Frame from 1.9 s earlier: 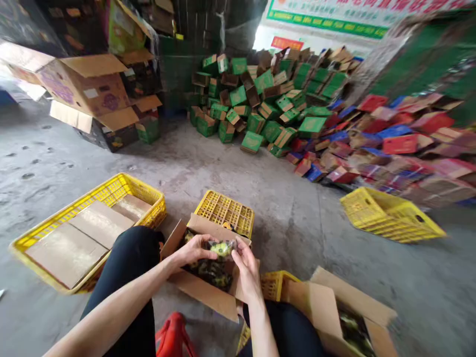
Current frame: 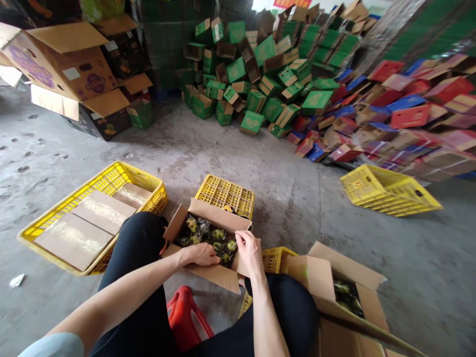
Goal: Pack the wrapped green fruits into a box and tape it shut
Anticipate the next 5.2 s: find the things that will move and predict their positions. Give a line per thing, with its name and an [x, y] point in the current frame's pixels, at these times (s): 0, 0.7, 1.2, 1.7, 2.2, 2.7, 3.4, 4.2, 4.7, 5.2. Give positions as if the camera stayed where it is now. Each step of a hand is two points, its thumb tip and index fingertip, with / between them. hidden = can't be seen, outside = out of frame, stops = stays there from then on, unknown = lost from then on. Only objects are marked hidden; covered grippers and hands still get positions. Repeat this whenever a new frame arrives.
green fruit in clear plastic wrap: [231, 246] [230, 247] [230, 243] [222, 239] [225, 238] [223, 235] [226, 235] [228, 245] [226, 245] [223, 248]
left hand: [218, 260]/[210, 265] [219, 258]/[217, 264] [221, 247]/[221, 250] [221, 224]/[220, 233] [220, 222]/[221, 214] [224, 241]/[226, 228] [222, 229]/[222, 225] [222, 233]/[217, 236] [217, 228]/[212, 239] [217, 226]/[213, 237]
right hand: [239, 233]/[232, 234] [237, 233]/[231, 234] [234, 233]/[230, 233] [221, 245]/[220, 229] [232, 233]/[229, 233] [234, 231]/[236, 222] [237, 232]/[236, 226] [238, 241]/[237, 234] [243, 244]/[242, 239] unknown

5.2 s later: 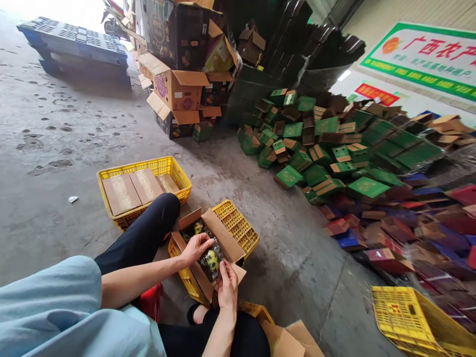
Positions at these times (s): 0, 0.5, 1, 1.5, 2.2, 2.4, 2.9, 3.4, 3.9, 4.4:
green fruit in clear plastic wrap: [212, 258] [220, 250] [219, 256] [219, 264] [217, 261] [217, 259] [222, 256] [219, 254] [219, 256] [221, 258]
left hand: [216, 238]/[209, 246] [224, 256]/[223, 254] [223, 265]/[220, 258] [219, 261]/[220, 257] [216, 246]/[214, 256] [215, 247]/[211, 255] [217, 256]/[218, 254] [218, 257]/[215, 256] [216, 256]/[216, 254] [214, 256]/[215, 252]

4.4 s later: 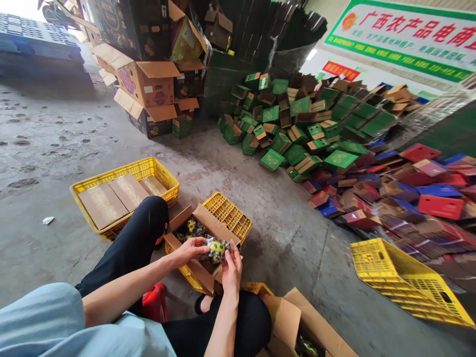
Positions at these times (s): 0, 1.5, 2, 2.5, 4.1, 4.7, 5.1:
green fruit in clear plastic wrap: [217, 249] [214, 249] [212, 253] [216, 251] [222, 259] [212, 256] [214, 240]
left hand: [211, 249]/[212, 244] [210, 246]/[212, 233] [209, 241]/[210, 243] [211, 242]/[211, 243] [208, 271]/[210, 261] [207, 241]/[206, 241] [208, 226]/[203, 230]
right hand: [227, 250]/[231, 239] [224, 250]/[223, 240] [222, 250]/[221, 241] [226, 250]/[224, 242] [233, 253]/[232, 246] [219, 257]/[216, 251] unknown

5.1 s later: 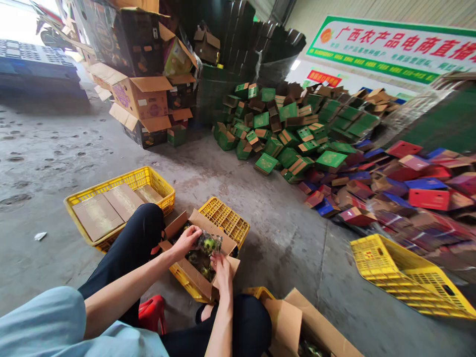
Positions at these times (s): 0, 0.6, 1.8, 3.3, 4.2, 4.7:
green fruit in clear plastic wrap: [210, 244] [213, 254] [215, 252] [213, 252] [213, 249] [213, 248]
left hand: [204, 230]/[199, 234] [209, 242]/[209, 243] [204, 232]/[207, 244] [210, 255]/[212, 239] [209, 246]/[212, 239] [208, 240]/[211, 241]

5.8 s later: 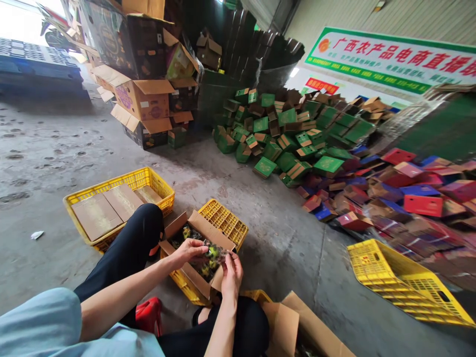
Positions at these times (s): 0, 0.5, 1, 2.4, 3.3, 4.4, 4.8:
green fruit in clear plastic wrap: [214, 253] [211, 251] [212, 249] [206, 251] [210, 267] [209, 244] [210, 246]
left hand: [209, 248]/[209, 251] [206, 251]/[209, 241] [208, 246]/[209, 248] [205, 249]/[202, 232] [214, 256]/[210, 257] [207, 237]/[201, 239] [205, 240]/[207, 235]
right hand: [228, 254]/[226, 250] [223, 254]/[219, 247] [219, 255]/[228, 240] [209, 257]/[214, 244] [214, 260]/[214, 255] [223, 250]/[213, 248] [216, 252]/[216, 245]

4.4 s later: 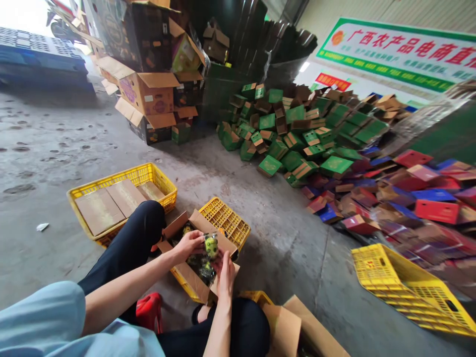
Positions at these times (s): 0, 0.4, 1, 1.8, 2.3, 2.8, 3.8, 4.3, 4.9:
green fruit in clear plastic wrap: [211, 245] [212, 246] [214, 252] [214, 251] [214, 249] [215, 252] [214, 255] [212, 249] [215, 254]
left hand: [209, 238]/[202, 239] [207, 240]/[209, 235] [208, 239]/[209, 243] [210, 243]/[210, 242] [211, 254]/[211, 237] [212, 245]/[210, 240] [210, 246]/[210, 243] [209, 245]/[207, 240] [211, 248]/[212, 245]

